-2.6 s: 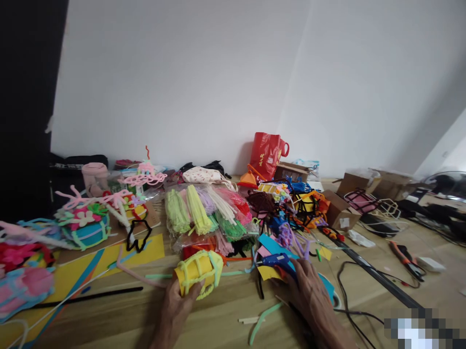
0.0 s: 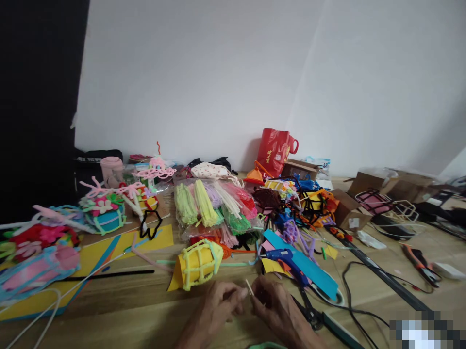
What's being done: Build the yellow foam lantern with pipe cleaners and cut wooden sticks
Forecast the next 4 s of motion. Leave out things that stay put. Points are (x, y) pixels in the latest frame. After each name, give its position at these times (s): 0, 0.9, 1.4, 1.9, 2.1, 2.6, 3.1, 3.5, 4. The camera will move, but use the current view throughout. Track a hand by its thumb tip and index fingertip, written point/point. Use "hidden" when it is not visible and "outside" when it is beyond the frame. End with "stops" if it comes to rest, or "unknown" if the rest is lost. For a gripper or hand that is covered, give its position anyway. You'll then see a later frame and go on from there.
short cut wooden sticks: (249, 288) (226, 280) (237, 290) (232, 288) (231, 287) (229, 288) (225, 291) stops
left hand: (247, 289)/(248, 308) (238, 279)/(236, 282) (247, 298)/(249, 294) unknown

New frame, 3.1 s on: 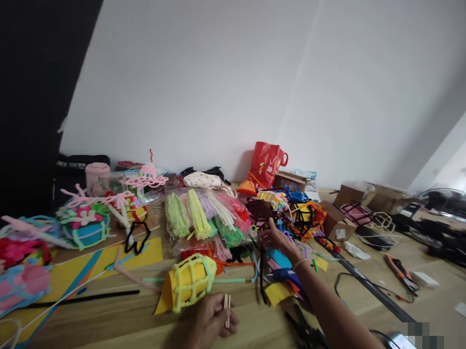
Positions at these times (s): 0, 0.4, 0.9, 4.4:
right hand: (263, 237)/(264, 232) (264, 239)/(266, 235) (274, 222)/(275, 220) (246, 257)/(251, 271)

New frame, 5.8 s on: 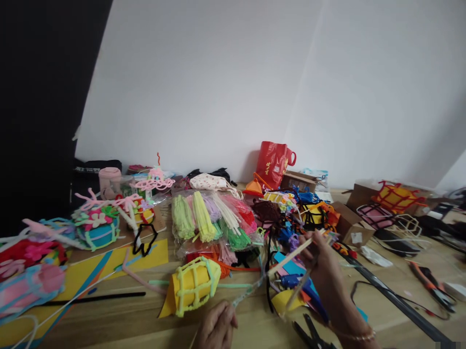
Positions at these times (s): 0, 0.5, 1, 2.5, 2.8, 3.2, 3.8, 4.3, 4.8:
pair of wooden chopsticks: (295, 253) (253, 290) (280, 296) (298, 273) (267, 280) (233, 299) (228, 288) (223, 283) (182, 274)
pair of wooden chopsticks: (299, 289) hidden hidden hidden (285, 289) (260, 315) (245, 294) (246, 269) (236, 235)
clear chopstick wrapper with green print: (246, 293) (238, 297) (248, 288) (266, 259) (266, 260) (267, 262) hidden hidden hidden
clear chopstick wrapper with green print: (297, 292) hidden hidden hidden (286, 293) (260, 318) (244, 297) (245, 272) (239, 235)
right hand: (313, 229)/(309, 239) (240, 296)/(243, 304) (255, 266)/(265, 281) (281, 236)/(282, 230) (257, 234)/(257, 256) (234, 250)/(230, 271) (264, 235)/(251, 247) (258, 236)/(251, 246) (268, 233)/(270, 234)

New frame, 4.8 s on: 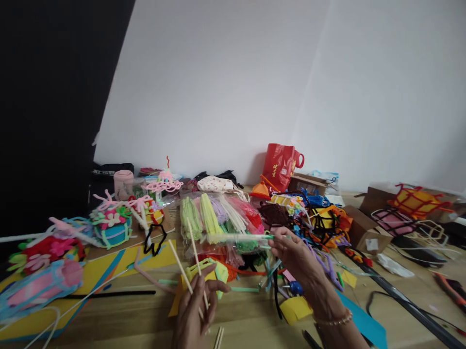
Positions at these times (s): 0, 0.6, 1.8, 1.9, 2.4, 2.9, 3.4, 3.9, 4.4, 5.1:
pair of wooden chopsticks: (191, 273) (171, 259) (192, 269) (193, 269) (227, 277) (247, 288) (232, 279) (217, 276) stops
pair of wooden chopsticks: (244, 238) (207, 286) (209, 288) (210, 285) (240, 283) (288, 249) (244, 279) (229, 274) stops
clear chopstick wrapper with green print: (246, 238) (212, 291) (212, 295) (213, 294) (235, 316) (255, 338) hidden hidden hidden hidden
left hand: (209, 277)/(214, 274) (196, 264)/(203, 266) (209, 275)/(214, 288) (213, 277)/(218, 287) (240, 289)/(244, 319) (251, 308)/(257, 308) (242, 295)/(250, 308) (232, 290)/(235, 306) (230, 288)/(235, 302) (227, 288)/(233, 296)
right hand: (277, 236)/(278, 237) (227, 310)/(231, 318) (210, 312)/(219, 329) (211, 308)/(218, 326) (243, 260)/(243, 274) (298, 224)/(296, 232) (244, 260)/(246, 270) (269, 321)/(270, 334) unknown

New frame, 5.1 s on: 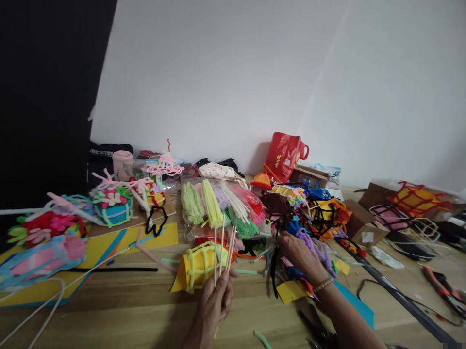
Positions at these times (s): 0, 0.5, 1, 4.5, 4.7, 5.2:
pair of wooden chopsticks: (229, 256) (228, 256) (227, 257) (219, 256) (219, 251) (217, 257)
left hand: (230, 270)/(234, 277) (228, 268)/(233, 276) (226, 271)/(233, 278) (232, 261)/(227, 261) (230, 259)/(230, 262) (228, 259)/(231, 263)
right hand: (282, 244)/(283, 247) (299, 239)/(296, 237) (281, 245)/(282, 240) unknown

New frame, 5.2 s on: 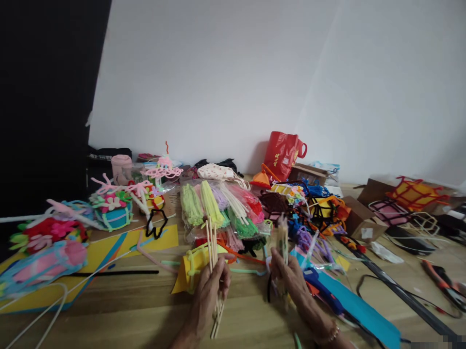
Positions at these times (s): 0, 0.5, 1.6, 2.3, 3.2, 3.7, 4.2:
short cut wooden sticks: (217, 324) (217, 324) (217, 324) (217, 324) (217, 324) (223, 302) (228, 283)
pair of wooden chopsticks: (212, 258) (214, 264) (204, 256) (217, 252) (244, 254) stops
pair of wooden chopsticks: (216, 258) (219, 266) (209, 254) (222, 250) (249, 255) (247, 255) (250, 252)
bundle of wrapped chopsticks: (281, 260) (276, 273) (279, 267) stops
left hand: (226, 259)/(230, 263) (228, 263)/(234, 259) (219, 257)/(226, 271) (230, 259)/(235, 266) (226, 294)/(227, 301) (214, 320)/(224, 316) (226, 292)/(227, 293)
right hand: (273, 250)/(278, 270) (274, 257)/(275, 249) unknown

